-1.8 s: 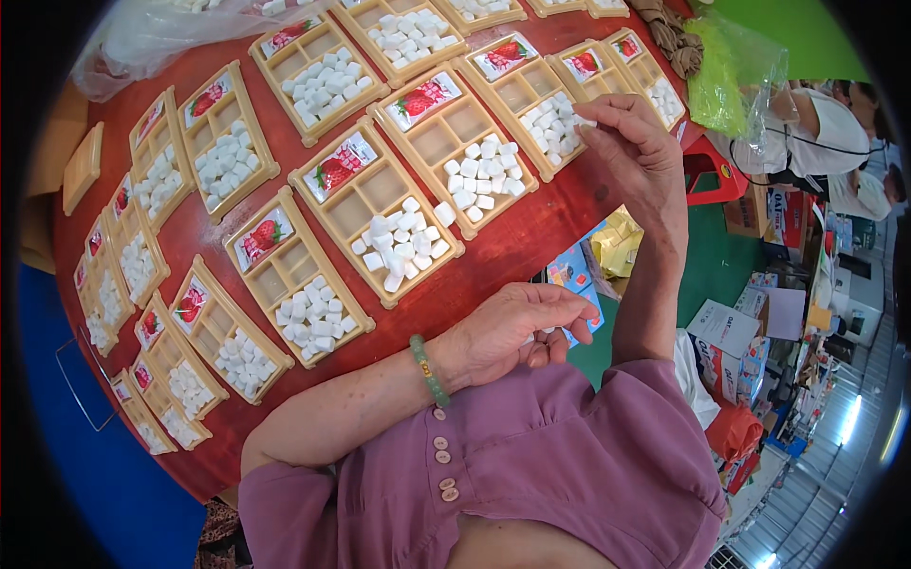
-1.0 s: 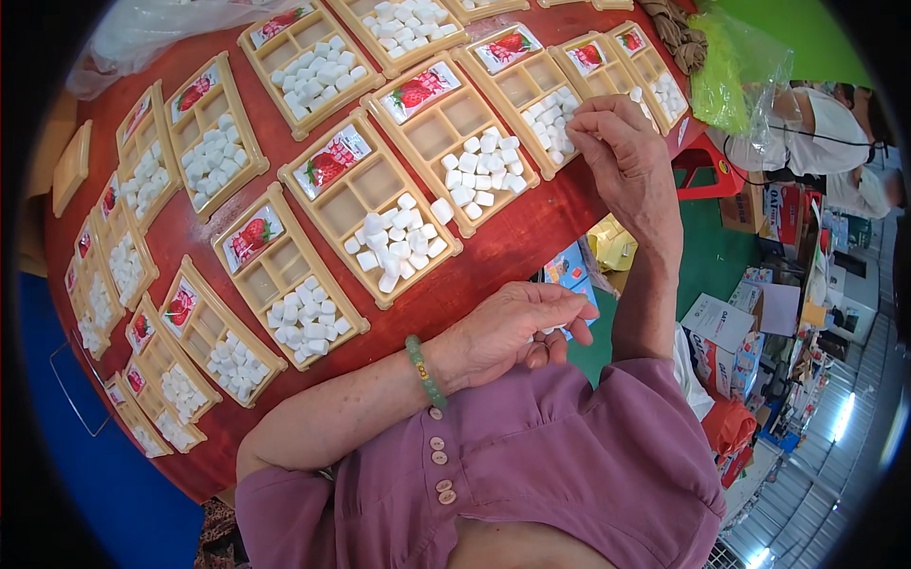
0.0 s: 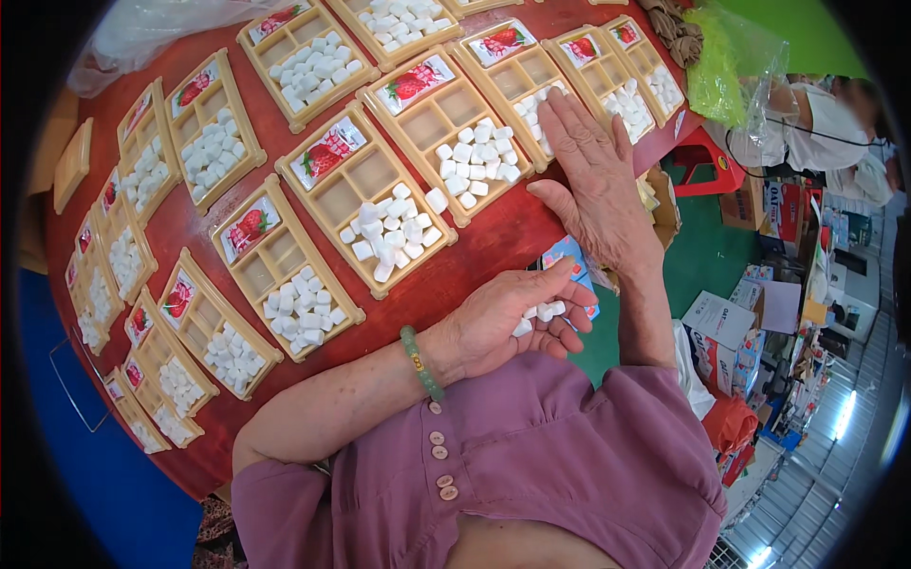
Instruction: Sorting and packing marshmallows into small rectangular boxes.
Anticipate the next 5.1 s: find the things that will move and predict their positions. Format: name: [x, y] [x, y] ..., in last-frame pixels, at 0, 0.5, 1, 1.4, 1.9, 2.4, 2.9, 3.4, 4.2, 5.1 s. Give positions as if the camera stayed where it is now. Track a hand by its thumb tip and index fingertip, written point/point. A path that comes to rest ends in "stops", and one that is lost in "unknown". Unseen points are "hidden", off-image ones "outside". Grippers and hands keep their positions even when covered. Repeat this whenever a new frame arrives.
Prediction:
white marshmallow: [548, 312] [546, 307] [550, 303] [570, 279] [568, 127] hidden hidden hidden hidden hidden
left hand: [561, 254]/[590, 307] [549, 243]/[586, 304] [516, 220]/[598, 275] [527, 223]/[593, 275] [533, 228]/[594, 281] stops
right hand: [525, 185]/[542, 105] [513, 198]/[528, 111] [569, 318]/[562, 282] [577, 286]/[575, 268] [570, 133]/[575, 118] [570, 134]/[569, 118] [573, 132]/[572, 115] [567, 129]/[565, 118] [563, 123]/[559, 109] [560, 159]/[562, 141]

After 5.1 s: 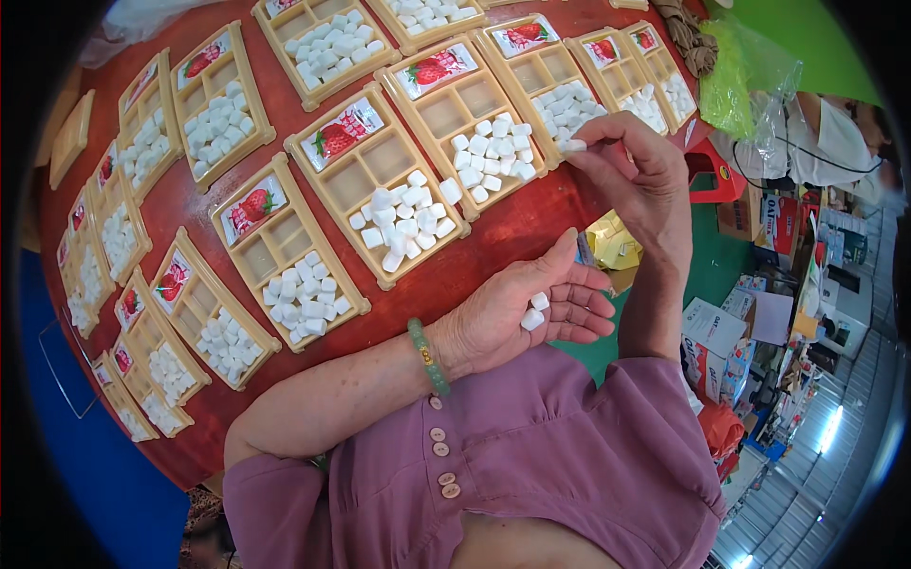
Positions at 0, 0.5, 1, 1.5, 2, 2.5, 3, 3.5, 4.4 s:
handful of white marshmallows: [535, 312] [537, 312] [536, 313] [536, 315] [539, 315] [538, 315] [539, 316] [535, 310] [515, 336]
left hand: [556, 225]/[609, 287] [560, 227]/[609, 289] [560, 228]/[607, 290] [569, 233]/[605, 290] [568, 237]/[609, 291] [573, 231]/[606, 290] [573, 232]/[606, 290] [563, 228]/[605, 288] [550, 270]/[589, 300]
right hand: [579, 158]/[584, 140] [576, 153]/[574, 138] [572, 146]/[570, 134] [571, 147]/[568, 134] [587, 149]/[583, 129] [528, 195]/[550, 104] [537, 200]/[573, 90] [525, 188]/[557, 91] [535, 168]/[538, 112]

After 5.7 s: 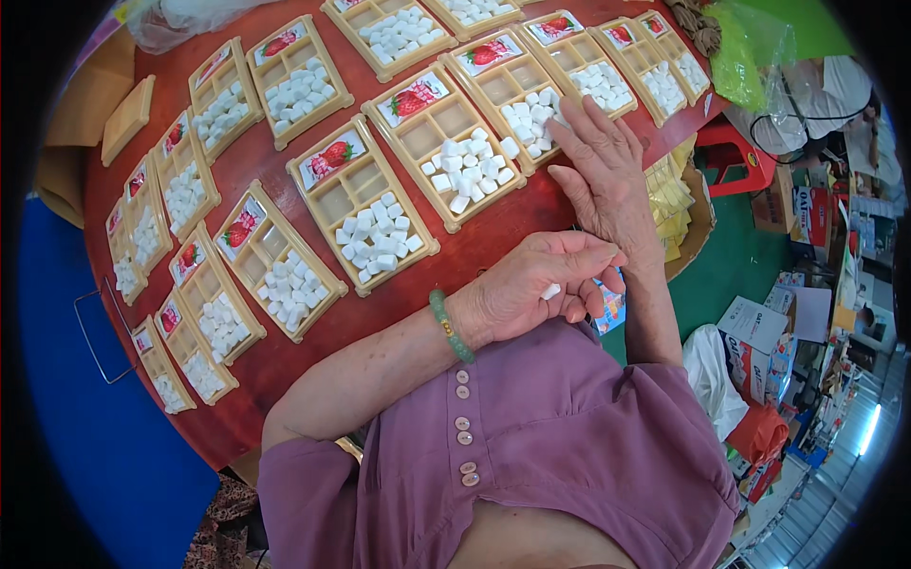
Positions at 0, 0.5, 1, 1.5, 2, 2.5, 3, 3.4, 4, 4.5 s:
white marshmallow: [510, 148] [510, 148] [510, 148] [510, 148] [510, 148] [510, 148] [510, 148] [510, 148] [510, 148] [528, 148]
left hand: [596, 246]/[622, 262] [609, 250]/[621, 269] stops
right hand: [554, 166]/[555, 116] [539, 148]/[536, 128] [593, 129]/[588, 113] [571, 150]/[573, 139] [567, 158]/[563, 143] [572, 144]/[570, 127] [543, 179]/[543, 111] [530, 204]/[534, 117] [534, 177]/[523, 135] [540, 158]/[528, 135]

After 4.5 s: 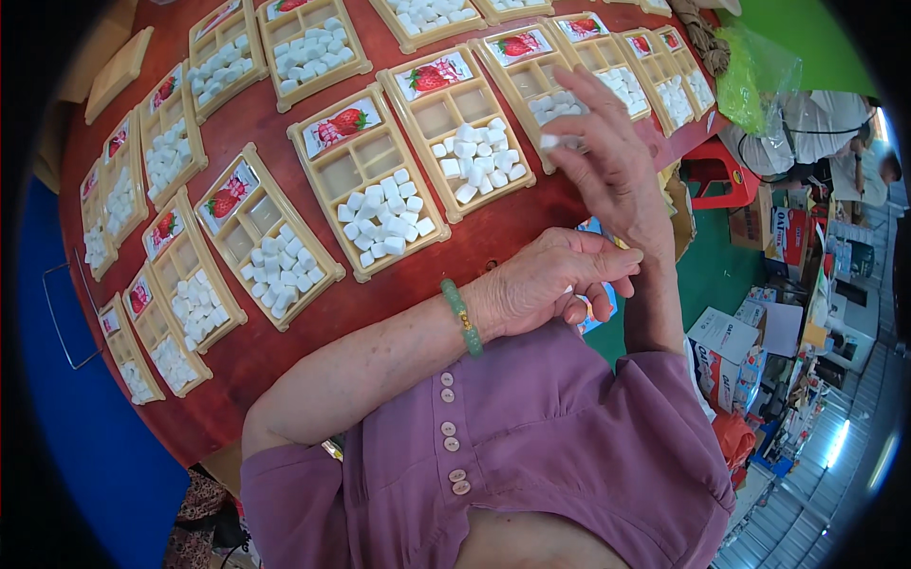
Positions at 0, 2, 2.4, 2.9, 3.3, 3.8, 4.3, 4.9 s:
white marshmallow: hidden [524, 81] [524, 81] [524, 81] [522, 83] [533, 72] [564, 124] hidden
right hand: [556, 153]/[549, 128] [572, 155]/[569, 141] [569, 156]/[568, 147] [557, 95]/[547, 72] [531, 86]/[530, 71] [541, 82]/[535, 64] [578, 130]/[575, 118] [566, 123]/[573, 114]

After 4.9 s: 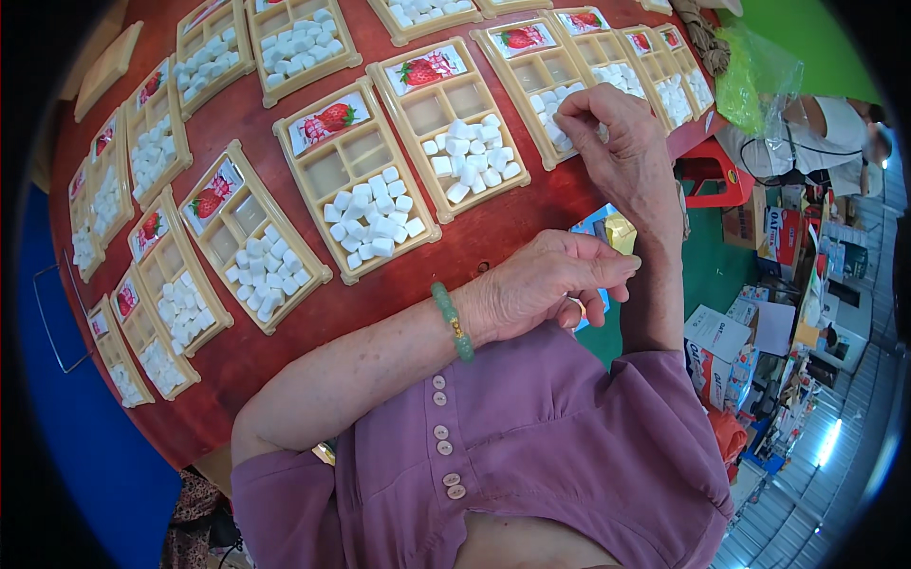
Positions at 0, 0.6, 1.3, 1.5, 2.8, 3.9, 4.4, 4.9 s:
handful of white marshmallows: hidden hidden hidden hidden [516, 292] [491, 173] hidden hidden
right hand: [562, 120]/[570, 111] [569, 122]/[568, 113] [519, 188]/[541, 89] unknown

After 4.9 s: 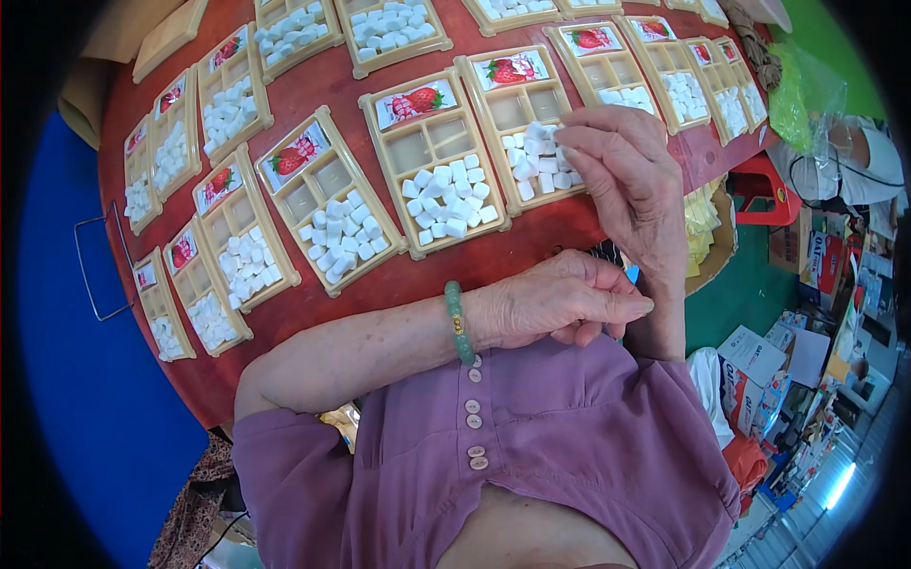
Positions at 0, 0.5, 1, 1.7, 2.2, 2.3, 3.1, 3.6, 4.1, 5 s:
left hand: [642, 304]/[640, 320] [643, 308]/[639, 321] [644, 308]/[639, 318] [652, 306]/[624, 324] [649, 305]/[635, 324] [649, 307]/[634, 326] [651, 315]/[628, 327] [645, 319]/[626, 328] [629, 340]/[615, 342] [634, 327]/[600, 346]
right hand: [566, 170]/[561, 141] [565, 205]/[547, 170] [541, 196]/[534, 163] [550, 197]/[544, 177] [537, 189]/[540, 171] [540, 191]/[541, 176] [538, 222]/[519, 150] [536, 262]/[514, 158] [547, 277]/[549, 169] unknown

